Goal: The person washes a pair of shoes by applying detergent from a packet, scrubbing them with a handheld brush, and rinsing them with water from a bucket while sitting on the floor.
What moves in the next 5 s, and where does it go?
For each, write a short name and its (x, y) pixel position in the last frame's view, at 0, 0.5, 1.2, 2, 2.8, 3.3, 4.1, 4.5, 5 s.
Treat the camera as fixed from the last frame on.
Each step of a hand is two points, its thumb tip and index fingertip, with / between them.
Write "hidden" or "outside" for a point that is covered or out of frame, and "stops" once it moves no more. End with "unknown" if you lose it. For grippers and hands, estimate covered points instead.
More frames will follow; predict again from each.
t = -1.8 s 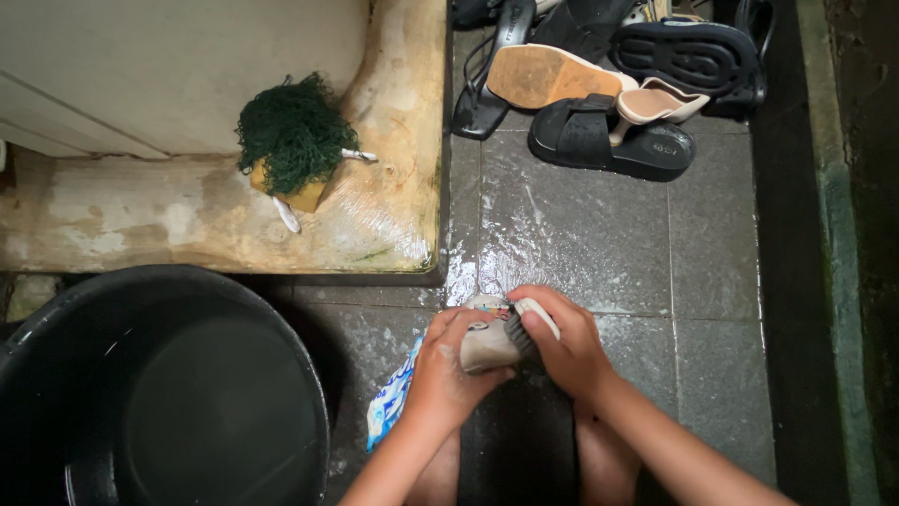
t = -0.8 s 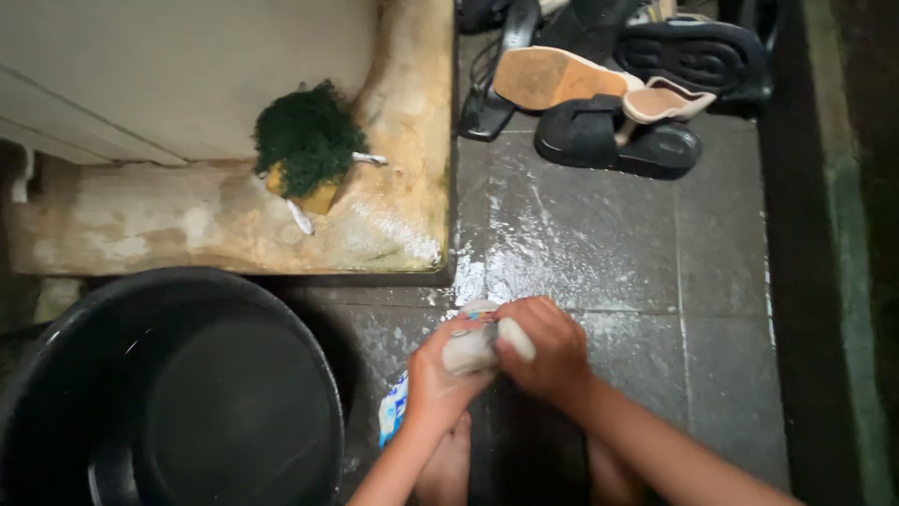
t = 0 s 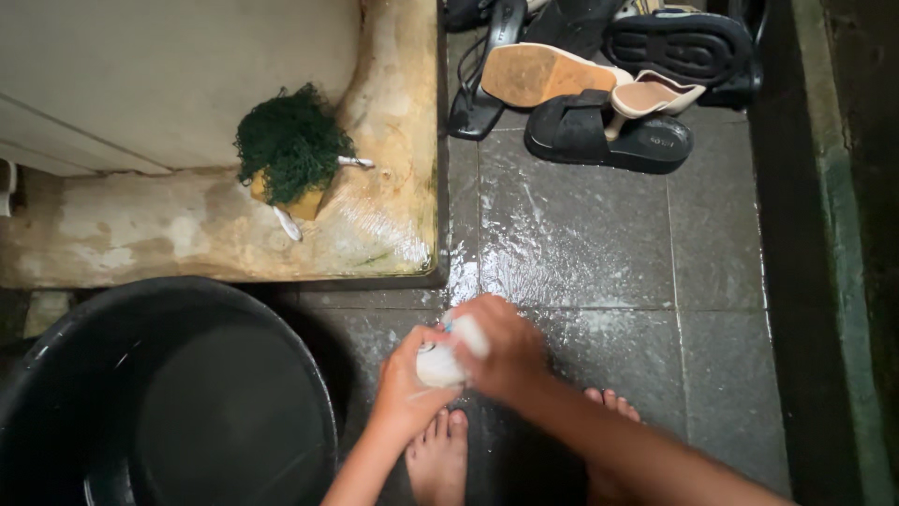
small white clog with colorful charms: (447, 357) (451, 373) (450, 355) (460, 369) (479, 364) (486, 350) (485, 341) stops
white handheld scrub brush: (471, 337) (466, 333) (498, 318) (501, 314) (502, 320) (516, 303) (509, 308) stops
left hand: (462, 382)/(446, 342) (461, 402)/(442, 355) (446, 392)/(422, 348) (467, 360)/(403, 331) (488, 379)/(454, 324) (503, 381)/(465, 303) (501, 377)/(449, 294) (488, 379)/(468, 309) (494, 370)/(457, 306)
right hand: (460, 344)/(467, 325) (448, 339)/(458, 318) (488, 313)/(499, 300) (496, 318)/(510, 291) (490, 341)/(505, 294) (499, 318)/(516, 268) (500, 317)/(513, 273) (503, 331)/(520, 280) (497, 334)/(512, 281)

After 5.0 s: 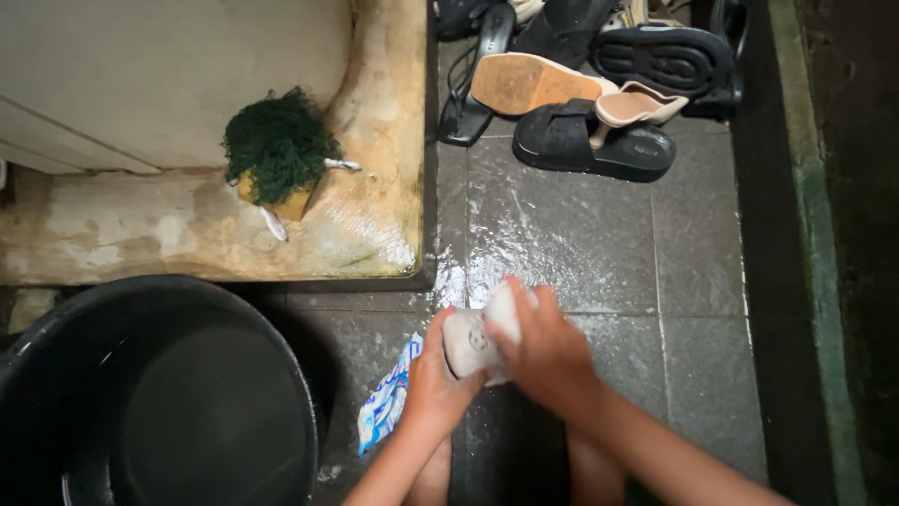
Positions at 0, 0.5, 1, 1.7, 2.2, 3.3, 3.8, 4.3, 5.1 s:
small white clog with colorful charms: (472, 344) (477, 335) (491, 333) (488, 379) (480, 364) (476, 363) (477, 362) (476, 354) (496, 346)
white handheld scrub brush: (503, 315) (511, 327) (482, 371) (515, 341) (518, 322) (493, 358) (518, 336) (503, 353) (478, 371)
left hand: (483, 372)/(448, 307) (495, 368)/(460, 302) (493, 362)/(480, 304) (483, 396)/(471, 342) (470, 384)/(449, 344) (470, 393)/(454, 354) (471, 386)/(449, 351) (473, 375)/(449, 356) (472, 388)/(455, 366)
right hand: (486, 336)/(502, 283) (496, 348)/(510, 292) (472, 387)/(471, 328) (503, 342)/(508, 300) (505, 338)/(512, 296) (483, 379)/(489, 332) (509, 355)/(516, 312) (490, 377)/(486, 330) (468, 393)/(465, 340)

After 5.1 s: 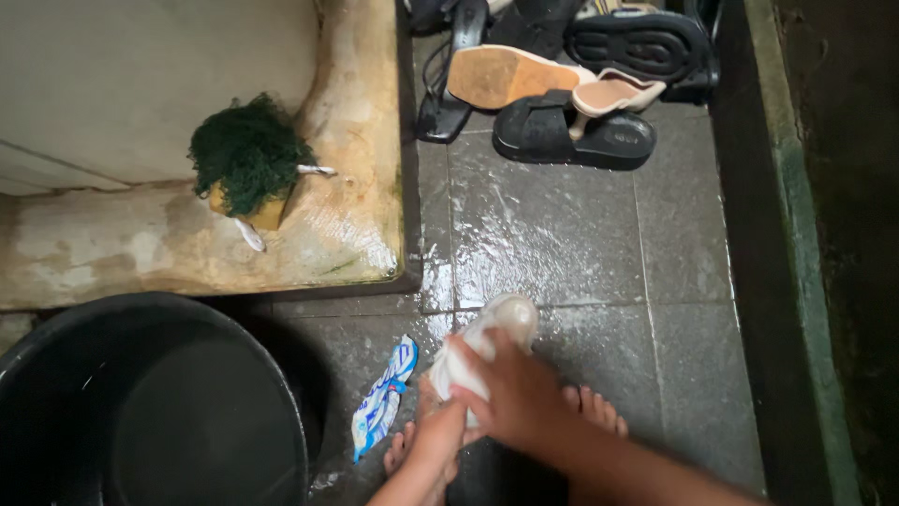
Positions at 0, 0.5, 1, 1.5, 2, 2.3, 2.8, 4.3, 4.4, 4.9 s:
small white clog with colorful charms: (489, 344) (481, 358) (493, 352) (482, 350) (474, 352) (465, 356) (468, 351) (478, 380) (488, 371) (498, 348)
white handheld scrub brush: (468, 372) (495, 351) (472, 378) (467, 394) (476, 384) (460, 406) (450, 393) (508, 324) (520, 290) (535, 311)
left hand: (466, 388)/(449, 366) (462, 379)/(481, 379) (446, 379)/(477, 383) (429, 384)/(461, 384) (431, 389)/(458, 390) (423, 396)/(456, 389) (423, 393)/(454, 392) (453, 396)/(469, 404) (455, 393)/(477, 401) (518, 385)/(475, 323)
right hand: (459, 395)/(453, 342) (482, 382)/(472, 339) (467, 402)/(453, 356) (460, 418)/(449, 369) (470, 401)/(467, 348) (464, 439)/(449, 382) (450, 423)/(435, 369) (503, 349)/(495, 304) (513, 305)/(518, 270) (536, 282)/(516, 262)

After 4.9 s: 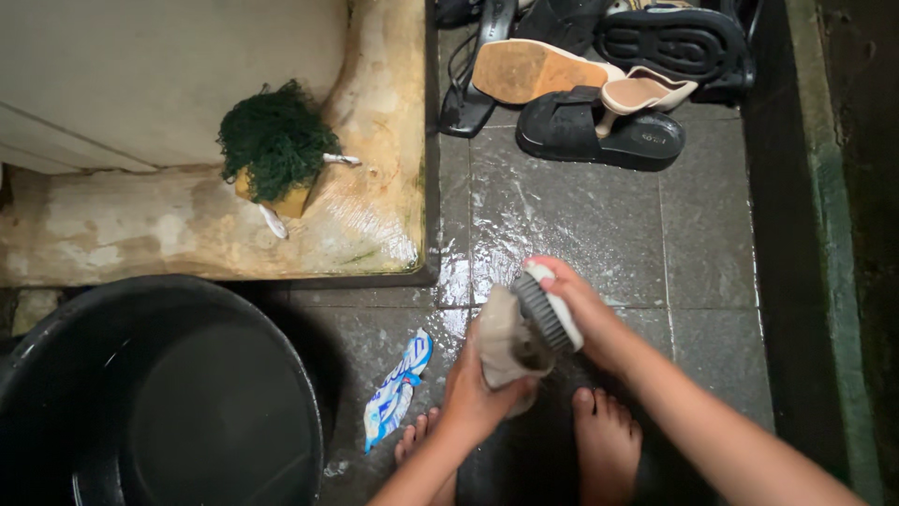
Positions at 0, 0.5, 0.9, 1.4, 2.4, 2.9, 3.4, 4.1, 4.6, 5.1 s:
small white clog with colorful charms: (508, 344) (509, 346) (499, 381) (487, 375) (473, 336) (470, 335) (485, 346) (461, 347) (483, 332) (503, 319)
white handheld scrub brush: (548, 309) (531, 284) (510, 311) (504, 311) (494, 311) (505, 314) (518, 313) (479, 336) (456, 353) (443, 366)
left hand: (528, 382)/(486, 319) (502, 338)/(491, 314) (485, 352)/(483, 331) (479, 348)/(475, 326) (458, 347)/(465, 313) (455, 340)/(458, 308) (457, 355)/(474, 318) (462, 360)/(470, 324) (455, 366)/(467, 325) (465, 348)/(468, 341)
right hand: (550, 280)/(530, 259) (506, 279)/(514, 256) (490, 306)/(496, 281) (486, 309)/(492, 285) (473, 314)/(486, 284) (478, 315)/(496, 287) (495, 311)/(507, 289) (462, 349)/(477, 317) (451, 366)/(460, 325) (434, 389)/(447, 331)

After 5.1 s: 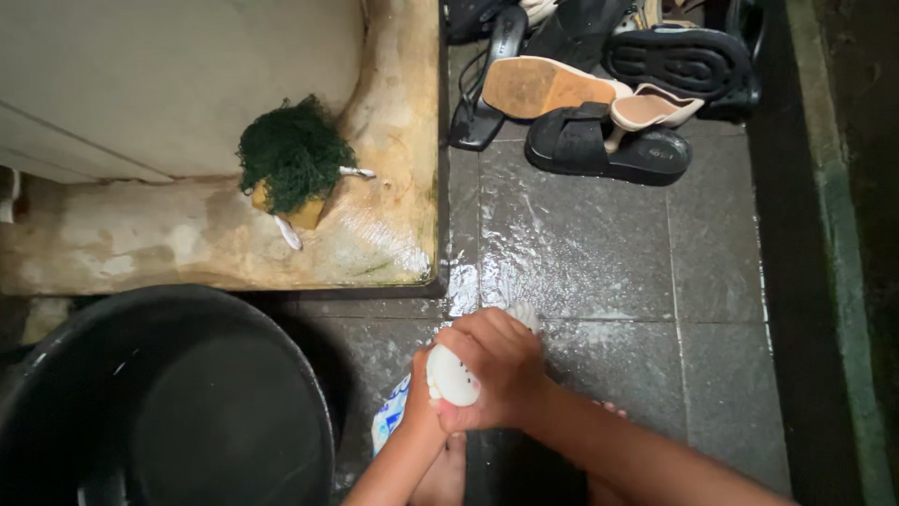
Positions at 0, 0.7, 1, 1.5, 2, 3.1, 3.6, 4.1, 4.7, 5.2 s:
small white clog with colorful charms: (511, 329) (498, 359) (461, 361) (516, 327) (519, 327) (495, 355) (490, 360) (488, 348) (485, 370) (495, 406)
white handheld scrub brush: (454, 375) (537, 310) (477, 356) (460, 370) (457, 364) (555, 319) (534, 338) (488, 408) (509, 393) (506, 360)
left hand: (473, 358)/(476, 351) (466, 373)/(478, 337) (469, 374)/(474, 354) (470, 371)/(471, 355) (471, 378)/(471, 355) (469, 334)/(454, 313) (481, 377)/(500, 369) (484, 378)/(505, 378) (475, 399)/(491, 402) (485, 411)/(498, 414)
right hand: (444, 398)/(458, 340) (522, 311)/(534, 292) (471, 373)/(481, 325) (459, 397)/(461, 342) (457, 381)/(465, 330) (550, 286)/(556, 299) (519, 354)/(532, 319) (479, 435)/(484, 366) (495, 406)/(507, 351) (492, 382)/(497, 338)

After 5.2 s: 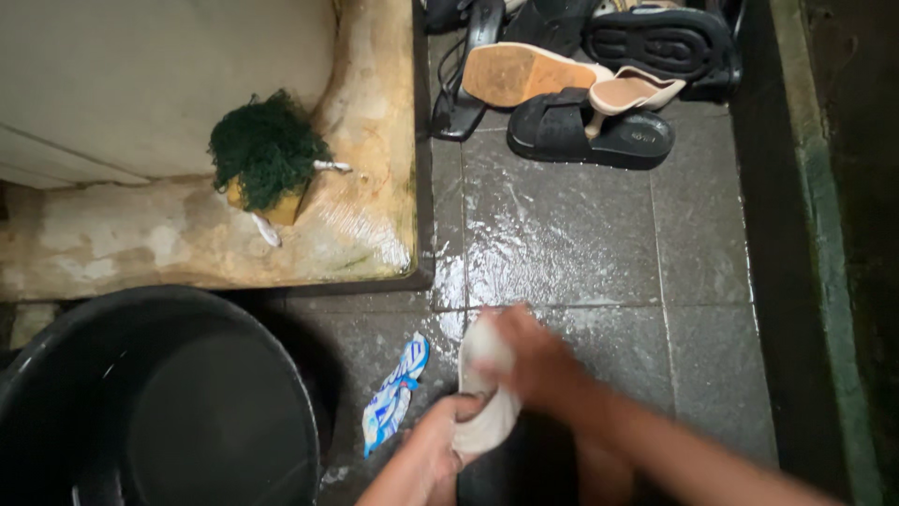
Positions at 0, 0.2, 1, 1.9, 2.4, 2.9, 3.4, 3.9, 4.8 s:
small white clog with colorful charms: (486, 394) (502, 394) (488, 322) stops
white handheld scrub brush: (490, 347) (521, 311) (595, 294) (547, 335) (534, 365) (535, 369) (536, 369) (517, 364) (394, 378)
blue and white detergent packet: (395, 394) (395, 394) (404, 380) (463, 395) (468, 406) (468, 407) (470, 406) (462, 390) (383, 427)
left hand: (476, 399)/(490, 401) (478, 403)/(481, 396) (417, 383)/(399, 364) (503, 368)/(508, 369) (506, 375)/(509, 395) (505, 372)/(507, 388) (503, 372)/(503, 392) (470, 382)/(464, 376) (312, 367)/(339, 361)
right hand: (477, 370)/(481, 325) (497, 328)/(511, 285) (582, 310)/(613, 267) (541, 340)/(536, 307) (538, 344)/(512, 330) (538, 348)/(513, 335) (537, 348)/(510, 336) (518, 345)/(494, 331) (390, 353)/(368, 357)

